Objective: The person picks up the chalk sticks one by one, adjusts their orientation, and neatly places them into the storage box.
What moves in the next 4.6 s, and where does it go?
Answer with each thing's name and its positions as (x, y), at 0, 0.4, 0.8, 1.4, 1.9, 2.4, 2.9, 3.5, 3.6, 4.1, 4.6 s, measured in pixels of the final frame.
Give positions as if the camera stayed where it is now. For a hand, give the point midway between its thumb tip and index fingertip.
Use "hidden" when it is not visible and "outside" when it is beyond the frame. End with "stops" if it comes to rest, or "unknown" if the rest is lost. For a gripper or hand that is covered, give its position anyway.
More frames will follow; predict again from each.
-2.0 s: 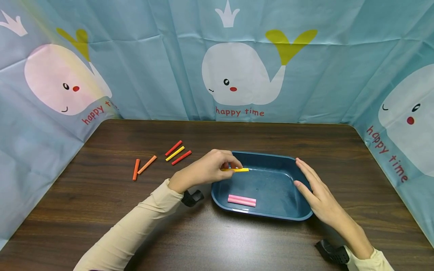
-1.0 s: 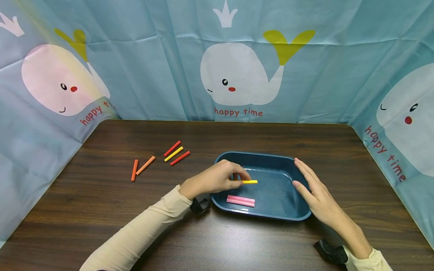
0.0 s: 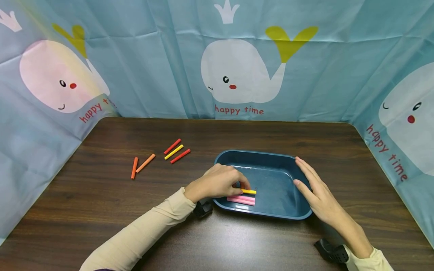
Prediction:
left hand: (242, 193) (244, 191) (244, 187) (227, 166) (206, 157) (188, 153) (179, 153) (170, 150) (169, 150) (169, 154) (170, 154)

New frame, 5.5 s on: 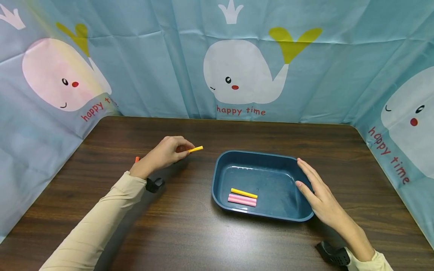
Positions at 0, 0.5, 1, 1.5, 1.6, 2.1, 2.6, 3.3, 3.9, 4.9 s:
yellow chalk stick: (193, 150) (206, 152) (218, 161) (232, 167) (234, 168) (243, 174) (247, 180) (249, 189) (247, 192) (244, 191)
left hand: (186, 153) (198, 155) (212, 164) (226, 170) (228, 171) (237, 177) (242, 182) (244, 190) (240, 193) (239, 178)

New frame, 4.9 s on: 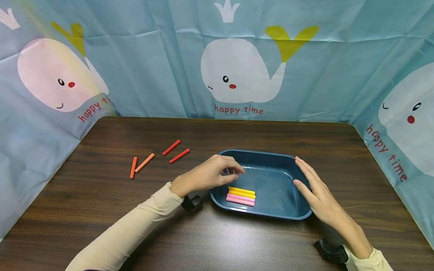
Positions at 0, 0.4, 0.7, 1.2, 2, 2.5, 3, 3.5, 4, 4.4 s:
red chalk stick: (180, 156) (180, 156) (180, 156) (180, 156) (180, 156) (182, 154) (183, 156) (183, 155) (187, 154) (192, 154)
left hand: (237, 177) (222, 165) (212, 160) (196, 154) (177, 154) (176, 157) (175, 157) (176, 158) (180, 157) (184, 156)

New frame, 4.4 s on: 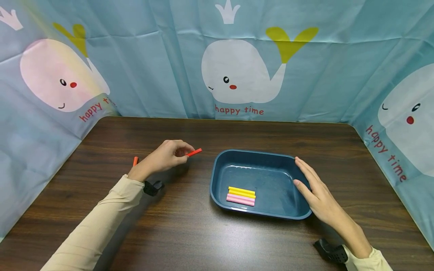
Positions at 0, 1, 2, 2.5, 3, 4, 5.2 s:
red chalk stick: (193, 153) (214, 155) (238, 164) (244, 172) (248, 176) (246, 184) (242, 186)
left hand: (185, 156) (207, 158) (232, 167) (239, 174) (243, 179) (240, 186) (243, 181)

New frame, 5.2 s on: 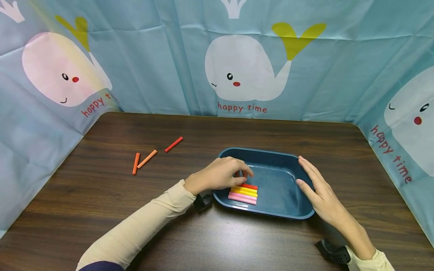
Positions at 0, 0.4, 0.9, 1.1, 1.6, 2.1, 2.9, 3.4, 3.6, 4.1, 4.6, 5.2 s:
red chalk stick: (174, 144) (174, 144) (174, 144) (174, 144) (174, 144) (174, 144) (174, 144) (174, 144) (178, 142) (179, 145) (185, 143) (200, 142)
left hand: (246, 180) (243, 173) (230, 160) (225, 157) (205, 148) (190, 144) (177, 142) (173, 143) (172, 144) (172, 146) (178, 145) (192, 144)

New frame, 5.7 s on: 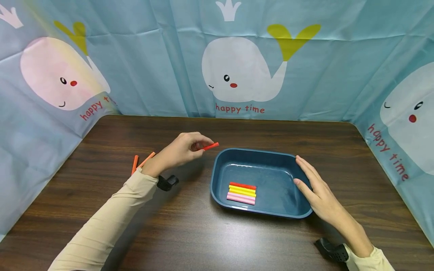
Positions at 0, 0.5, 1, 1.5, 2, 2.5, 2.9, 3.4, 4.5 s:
red chalk stick: (209, 147) (224, 152) (236, 162) (243, 170) (246, 172) (247, 177) (247, 179) (246, 183) (243, 181)
left hand: (203, 149) (219, 154) (232, 163) (239, 171) (243, 174) (244, 179) (243, 180) (241, 180) (232, 165)

